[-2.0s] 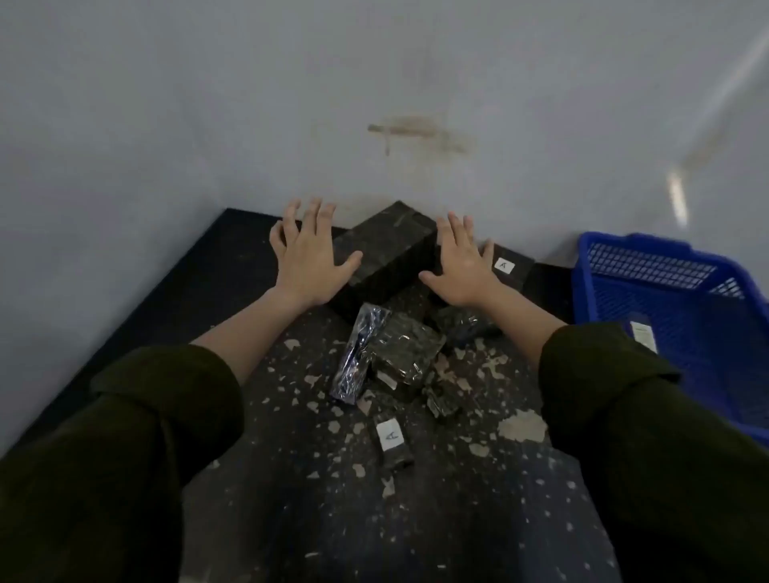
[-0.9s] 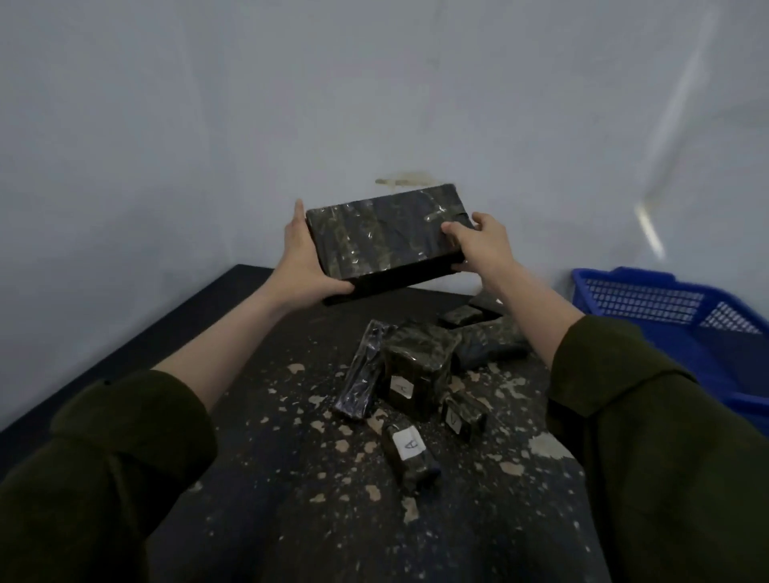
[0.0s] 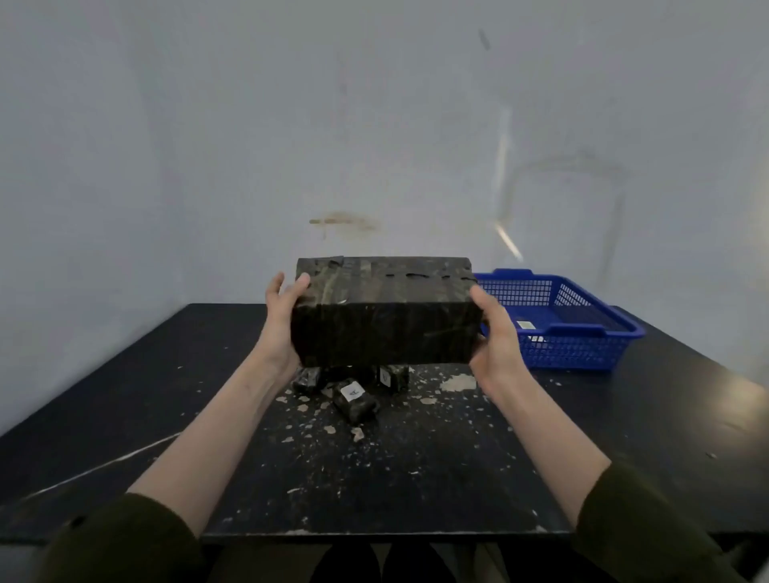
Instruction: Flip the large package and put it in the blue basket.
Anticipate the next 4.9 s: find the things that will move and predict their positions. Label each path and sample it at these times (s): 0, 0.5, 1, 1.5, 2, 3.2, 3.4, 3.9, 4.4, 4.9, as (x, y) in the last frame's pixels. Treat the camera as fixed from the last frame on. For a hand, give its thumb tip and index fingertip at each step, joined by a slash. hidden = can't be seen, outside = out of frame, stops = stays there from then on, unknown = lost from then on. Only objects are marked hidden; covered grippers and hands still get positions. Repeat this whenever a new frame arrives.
large black wrapped package: (384, 310) (380, 369) (381, 381) (377, 374) (377, 373) (375, 397) (373, 397) (382, 404) (375, 361) (370, 348)
left hand: (309, 276)/(296, 276) (334, 378)/(328, 346) (341, 387)/(311, 320) (361, 411)/(369, 361) (345, 406)/(353, 356) (361, 451)/(332, 391) (364, 452)/(356, 353) (349, 437)/(348, 375) (327, 371)/(308, 306) (344, 381)/(317, 361)
right hand: (466, 281)/(456, 300) (432, 377)/(456, 328) (425, 382)/(456, 336) (382, 424)/(382, 361) (389, 418)/(385, 359) (389, 441)/(383, 363) (388, 433)/(380, 364) (412, 364)/(407, 351) (400, 338)/(390, 359) (379, 383)/(366, 365)

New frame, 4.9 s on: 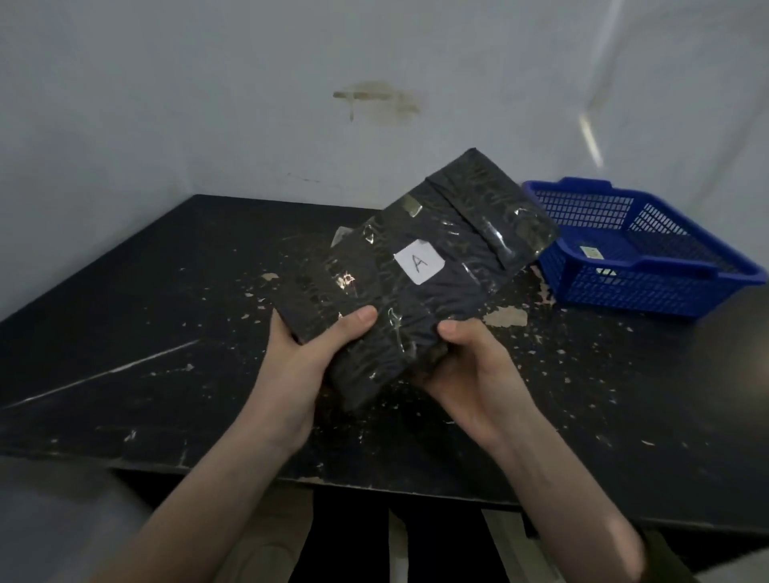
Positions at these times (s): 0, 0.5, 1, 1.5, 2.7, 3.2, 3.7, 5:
large black wrapped package: (415, 276) (404, 347) (411, 346) (403, 343) (419, 324) (414, 323) (423, 316) (404, 309)
left hand: (377, 321)/(339, 283) (337, 354)/(333, 298) (413, 340)/(360, 279) (400, 333)/(357, 282) (385, 369)/(361, 323) (378, 350)/(388, 308) (391, 342)/(400, 285) (421, 323)/(388, 252)
right hand: (427, 329)/(403, 294) (474, 344)/(490, 281) (445, 345)/(488, 266) (414, 339)/(460, 283) (452, 372)/(485, 336) (440, 366)/(436, 309) (439, 352)/(452, 313) (422, 312)/(448, 233)

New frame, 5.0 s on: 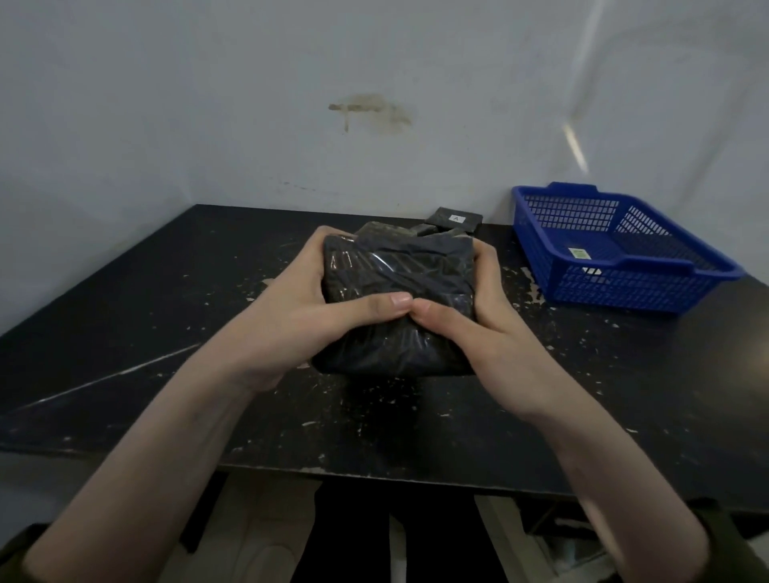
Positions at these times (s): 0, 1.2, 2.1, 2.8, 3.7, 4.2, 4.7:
large black wrapped package: (396, 304) (407, 322) (422, 315) (415, 315) (407, 311) (418, 299) (449, 270)
left hand: (411, 315)/(381, 253) (359, 320)/(346, 292) (399, 302)/(350, 269) (377, 283)/(312, 246) (416, 377)/(418, 265) (409, 364)/(399, 267) (424, 276)/(414, 214)
right hand: (413, 305)/(436, 235) (440, 306)/(504, 247) (458, 310)/(500, 269) (471, 363)/(522, 329) (429, 359)/(423, 311) (557, 292)/(546, 256) (478, 254)/(463, 203)

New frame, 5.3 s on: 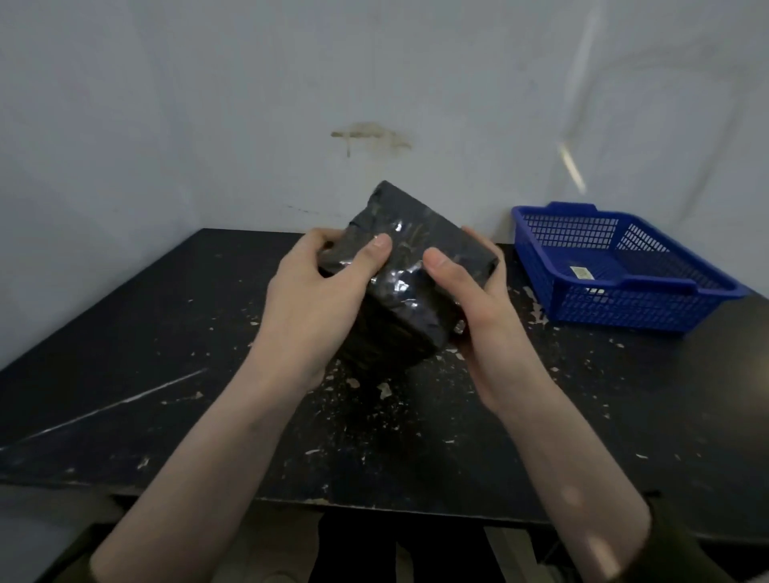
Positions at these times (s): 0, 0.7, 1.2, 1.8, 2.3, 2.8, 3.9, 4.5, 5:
large black wrapped package: (406, 274) (395, 297) (356, 290) (395, 322) (408, 330) (417, 328) (448, 285) (431, 294) (367, 283)
left hand: (395, 239)/(375, 243) (393, 290)/(373, 240) (350, 276)/(338, 239) (337, 330)/(322, 256) (373, 359)/(392, 328) (383, 361)/(389, 306) (402, 251)/(416, 246) (434, 286)/(402, 238) (324, 291)/(341, 258)
right hand: (421, 265)/(446, 229) (394, 292)/(423, 250) (409, 314)/(413, 235) (438, 379)/(419, 289) (436, 385)/(414, 316) (441, 387)/(430, 315) (459, 281)/(466, 239) (438, 286)/(456, 241) (448, 268)/(469, 235)

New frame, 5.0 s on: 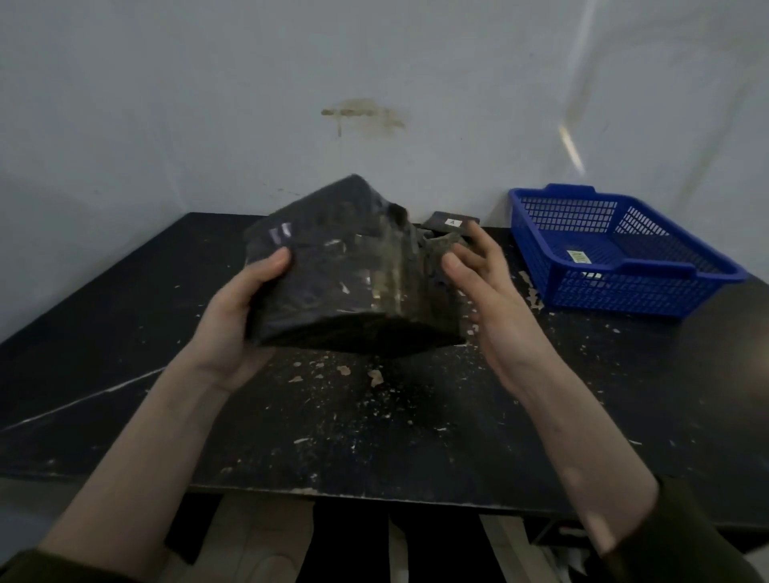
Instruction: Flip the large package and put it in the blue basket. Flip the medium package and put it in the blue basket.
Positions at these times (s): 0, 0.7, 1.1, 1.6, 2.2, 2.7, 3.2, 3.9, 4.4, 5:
large black wrapped package: (354, 267) (394, 326) (395, 326) (400, 328) (445, 286) (614, 165) (608, 181) (580, 217) stops
left hand: (305, 275)/(326, 241) (356, 325)/(315, 263) (375, 323)/(314, 281) (366, 321)/(313, 277) (365, 275)/(362, 272) (565, 168)/(547, 141) (570, 195)/(556, 174) (554, 220)/(535, 198) (554, 216)/(534, 206) (396, 236)/(387, 219)
right hand: (439, 251)/(463, 216) (433, 310)/(460, 282) (423, 333)/(461, 285) (440, 320)/(466, 285) (491, 349)/(548, 278) (637, 222)/(688, 167) (645, 219)/(667, 172) (623, 227)/(639, 200) (627, 228)/(627, 217) (481, 243)/(473, 239)

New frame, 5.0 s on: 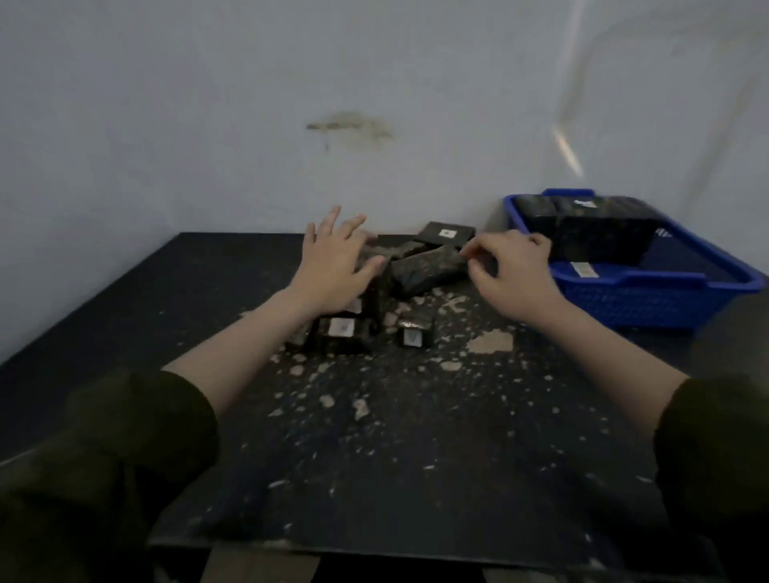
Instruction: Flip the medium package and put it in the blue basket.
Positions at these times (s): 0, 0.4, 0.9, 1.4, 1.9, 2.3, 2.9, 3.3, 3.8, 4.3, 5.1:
medium dark wrapped package: (364, 276) (361, 274) (391, 248) (430, 306) (414, 327) (416, 310) (411, 311) (416, 305) (412, 263) (420, 271) (410, 277)
left hand: (380, 255)/(372, 236) (312, 281)/(305, 264) (357, 273)/(336, 255) (408, 326)/(413, 307) (395, 324)/(395, 300) (402, 311)/(391, 292) (402, 313)/(397, 300) (401, 306)/(395, 280) (401, 253)/(389, 214) (410, 278)/(398, 248) (401, 282)/(388, 262)
right hand: (470, 260)/(462, 255) (353, 305)/(373, 234) (387, 240)/(417, 222) (438, 293)/(454, 283) (432, 309)/(453, 253) (428, 311)/(434, 281) (426, 311)/(443, 277) (430, 312)/(448, 266) (425, 248)/(445, 221) (431, 272)/(458, 234) (422, 279)/(442, 246)

